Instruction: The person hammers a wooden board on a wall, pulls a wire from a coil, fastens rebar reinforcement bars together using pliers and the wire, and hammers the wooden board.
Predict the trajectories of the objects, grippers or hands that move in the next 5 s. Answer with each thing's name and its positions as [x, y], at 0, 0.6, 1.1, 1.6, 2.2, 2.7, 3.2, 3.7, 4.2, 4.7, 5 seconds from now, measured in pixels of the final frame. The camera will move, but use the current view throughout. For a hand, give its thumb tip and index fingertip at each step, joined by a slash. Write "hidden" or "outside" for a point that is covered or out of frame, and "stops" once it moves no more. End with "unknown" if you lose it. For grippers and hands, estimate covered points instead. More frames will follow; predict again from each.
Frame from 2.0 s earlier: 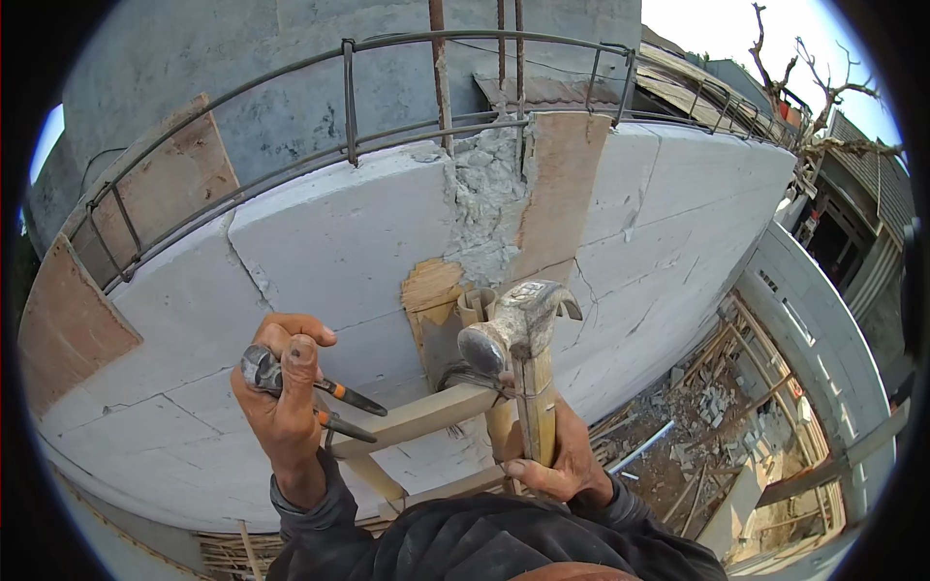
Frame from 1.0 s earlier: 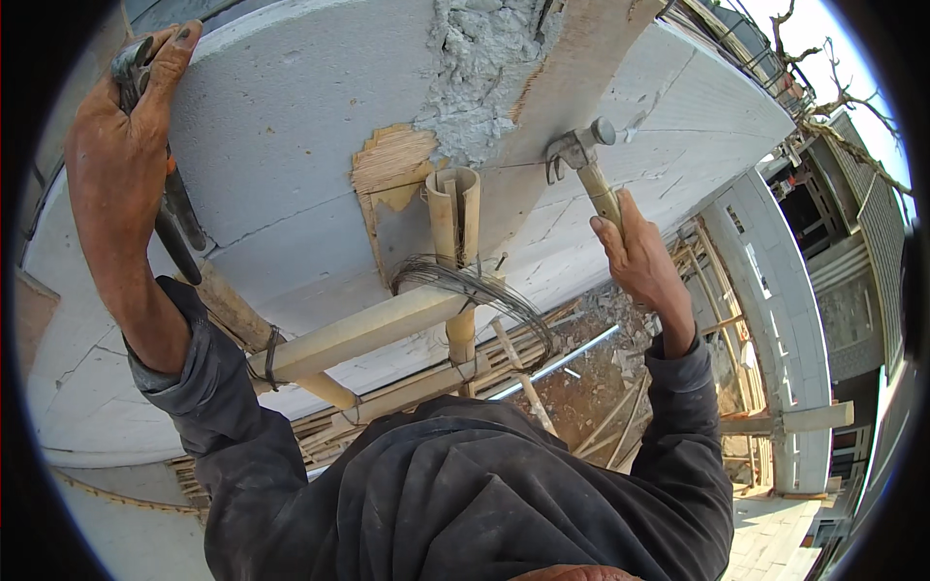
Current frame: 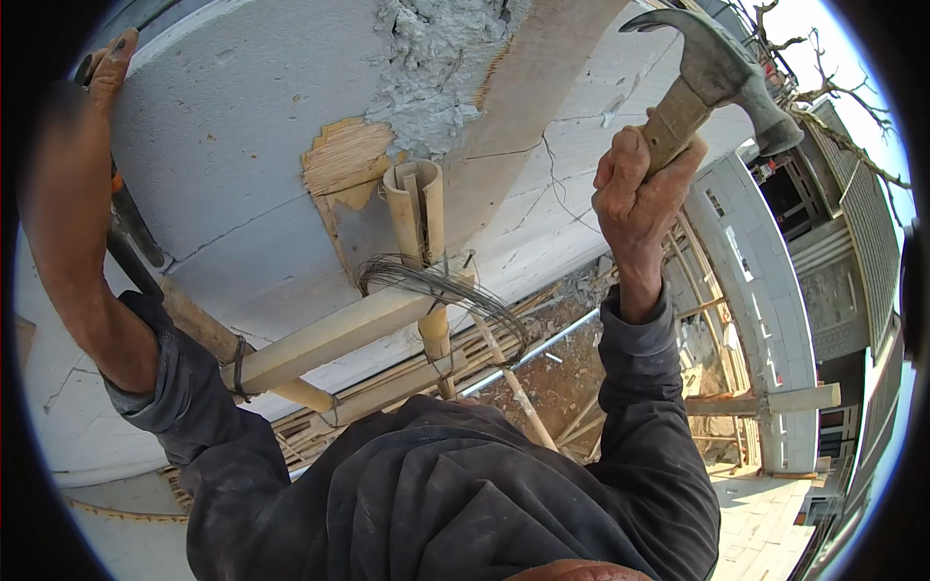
claw hammer with wooden handle: [683, 112] [563, 316] [533, 223] [570, 308] [501, 184] [499, 194] stops
pliers with black and orange handles: [119, 196] [113, 192] [112, 193] [127, 188] [143, 231] [138, 227] [95, 320] [381, 332] [607, 321] [534, 277] [527, 279]
coil of tie wire: [453, 288] [453, 288] [453, 288] [453, 288] [453, 288] [453, 288] [453, 288] [453, 288] [453, 288] [471, 296] [475, 293]
left hand: [107, 126]/[123, 64] [120, 81]/[100, 71] [79, 119]/[106, 63] [139, 28]/[98, 142] [150, 4]/[145, 64] outside/[139, 35] unknown
right hand: [632, 127]/[652, 117] [551, 335]/[561, 325] [524, 243]/[541, 226] [559, 327]/[566, 320] [512, 218]/[514, 202] [498, 249]/[512, 196] [550, 252]/[553, 238] [396, 404]/[395, 306] [560, 346]/[561, 302] [516, 298]/[514, 293] [511, 296]/[515, 289]

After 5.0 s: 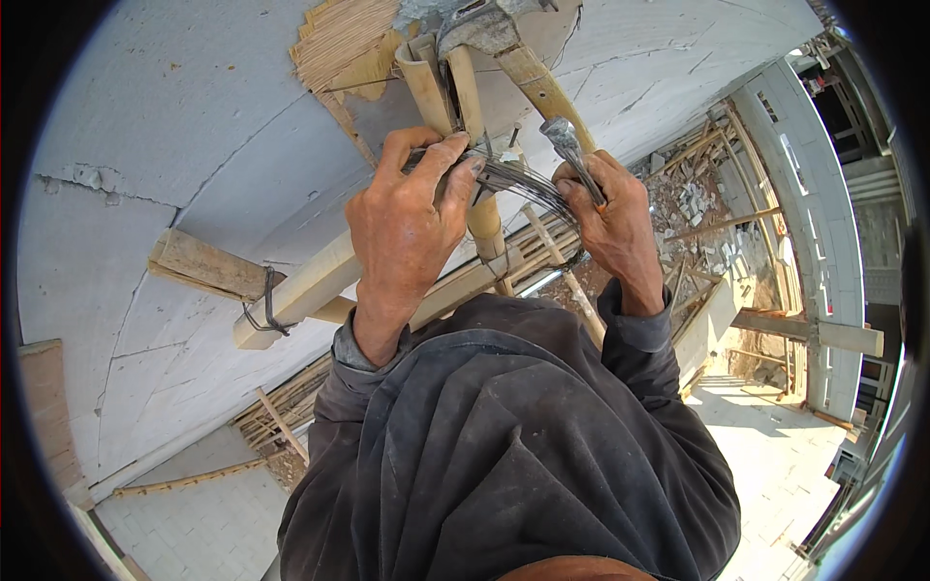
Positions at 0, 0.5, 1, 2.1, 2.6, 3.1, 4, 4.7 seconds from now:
pliers with black and orange handles: [578, 163] [597, 172] [631, 175] [556, 211] [466, 232] [569, 177] [700, 208] [729, 279]
coil of tie wire: [520, 180] [523, 178] [528, 184] [424, 154] [426, 192] [482, 174] [484, 212] [484, 212]
single strand of tie wire: hidden hidden [491, 155] [166, 244] [152, 231] [108, 182] [703, 270] [729, 226]
right hand: [562, 182]/[566, 174] [580, 180]/[589, 171] [594, 176]/[603, 170] [544, 208]/[535, 188] [507, 222]/[490, 201] [572, 176]/[559, 138] [605, 201]/[580, 200] [650, 294]/[616, 264]

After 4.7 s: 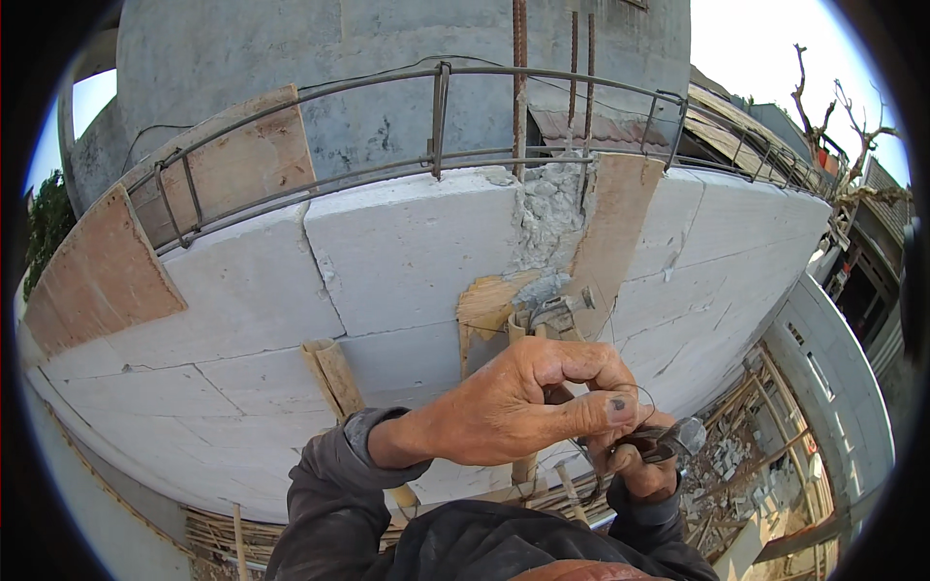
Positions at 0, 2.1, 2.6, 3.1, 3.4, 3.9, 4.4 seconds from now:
pliers with black and orange handles: [668, 440] hidden hidden hidden [725, 137] [712, 159] [778, 116]
single strand of tie wire: [644, 397] hidden hidden hidden hidden hidden [642, 109]
left hand: [630, 416]/[628, 424] [450, 339]/[420, 309] unknown

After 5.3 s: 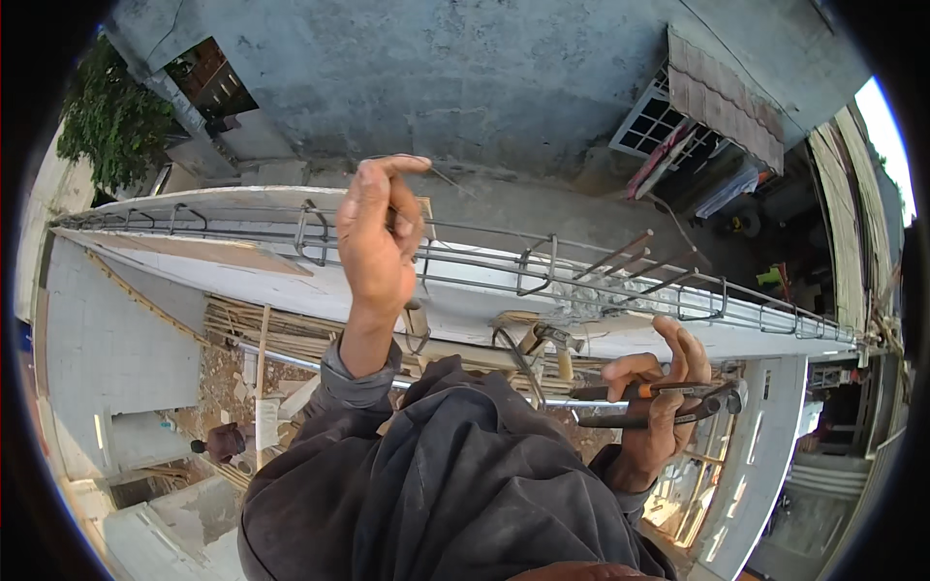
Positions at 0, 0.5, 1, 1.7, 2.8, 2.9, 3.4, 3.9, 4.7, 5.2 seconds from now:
pliers with black and orange handles: [668, 405] [613, 389] [551, 334] [554, 317] [590, 341] [594, 304] [669, 321] [755, 367] [806, 475] [742, 405]
single strand of tie wire: [443, 176] [424, 185] [411, 192] [413, 174] [556, 313] [573, 310] [627, 296] [737, 304] [831, 407] [706, 344]
left hand: [368, 165]/[421, 160] [292, 119]/[313, 111] [386, 138]/[377, 142] [396, 138]/[378, 146] [569, 315]/[547, 315] [580, 310]/[554, 322] [634, 222]/[650, 251] [741, 262]/[733, 296] [733, 174]/[725, 228] [693, 303]/[692, 312]
right hand: [681, 389]/[674, 324] [590, 410]/[584, 364] [558, 367]/[565, 339] [568, 342]/[569, 329] [554, 340]/[582, 319] [572, 326]/[585, 310] [637, 336]/[644, 316] [721, 350]/[707, 334] [804, 457]/[804, 432] [707, 401]/[708, 397]

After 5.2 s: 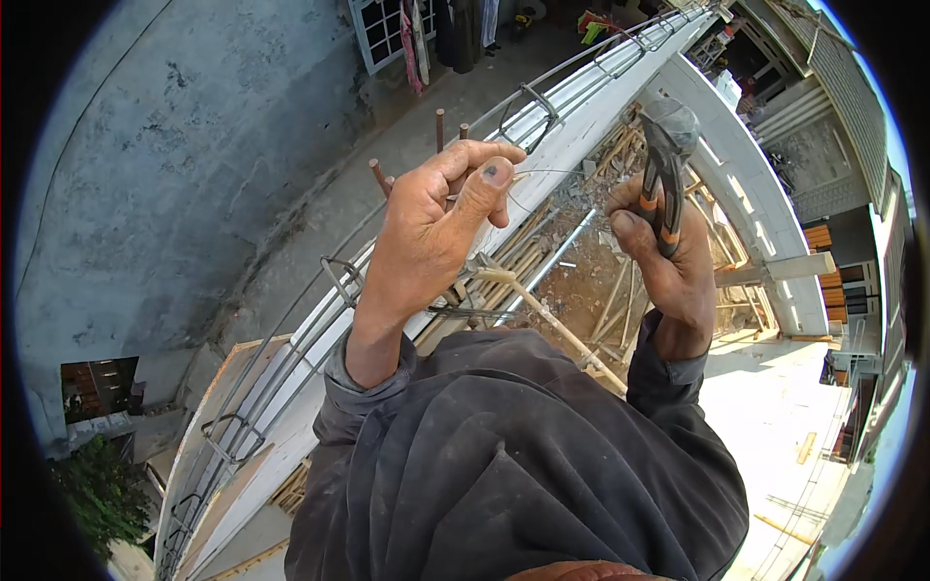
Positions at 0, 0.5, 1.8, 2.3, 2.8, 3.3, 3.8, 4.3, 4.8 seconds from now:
pliers with black and orange handles: [663, 182] [490, 271] [550, 246] [539, 225] [496, 216] [485, 207] [476, 231] [486, 209] [466, 247]
single strand of tie wire: [559, 171] [493, 220] [465, 252] [480, 233] [450, 226] [433, 230] [432, 241] [426, 237] [429, 230]
left hand: [496, 160]/[514, 158] [485, 209]/[493, 226] [411, 233]/[412, 220] [421, 247]/[393, 210] [420, 244]/[396, 206] [376, 222]/[367, 209] [421, 254]/[413, 247] [403, 226]/[395, 213] [415, 222]/[400, 213]
right hand: [622, 214]/[620, 209] [529, 260]/[517, 212] [510, 271]/[504, 267] [520, 236]/[519, 235] [483, 220]/[479, 215] [457, 220]/[454, 217] [439, 248]/[439, 235] [442, 231]/[442, 249] [459, 235]/[463, 225]

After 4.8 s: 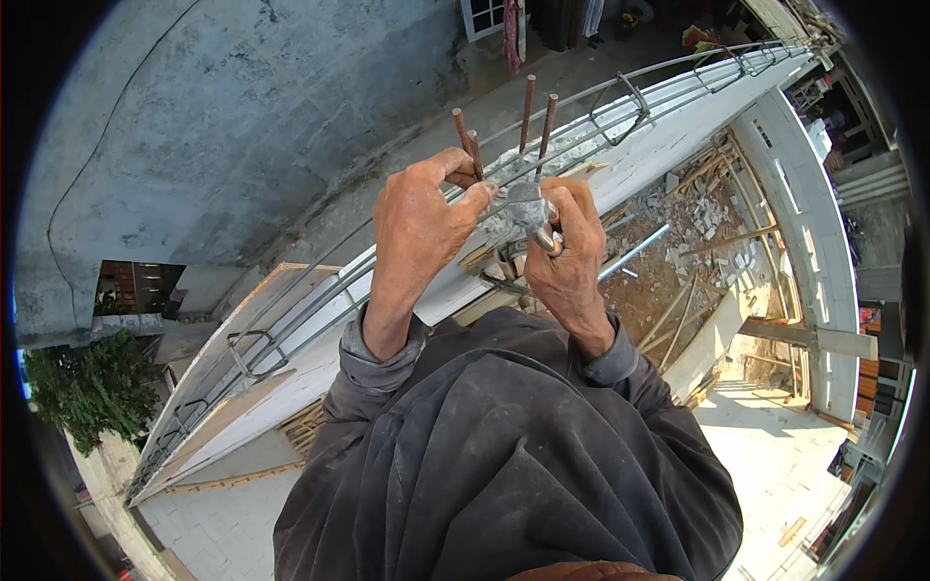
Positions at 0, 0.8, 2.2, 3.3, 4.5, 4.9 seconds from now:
pliers with black and orange handles: [535, 221] [604, 192] [705, 181] [560, 213] [564, 260] [562, 257]
left hand: [489, 185]/[477, 173] [485, 205]/[477, 168] [475, 193]/[484, 171] stops
right hand: [530, 207]/[536, 199] [577, 207]/[590, 177] [694, 200]/[693, 151] [607, 232]/[593, 188] [558, 307]/[571, 241] [551, 283]/[550, 267]

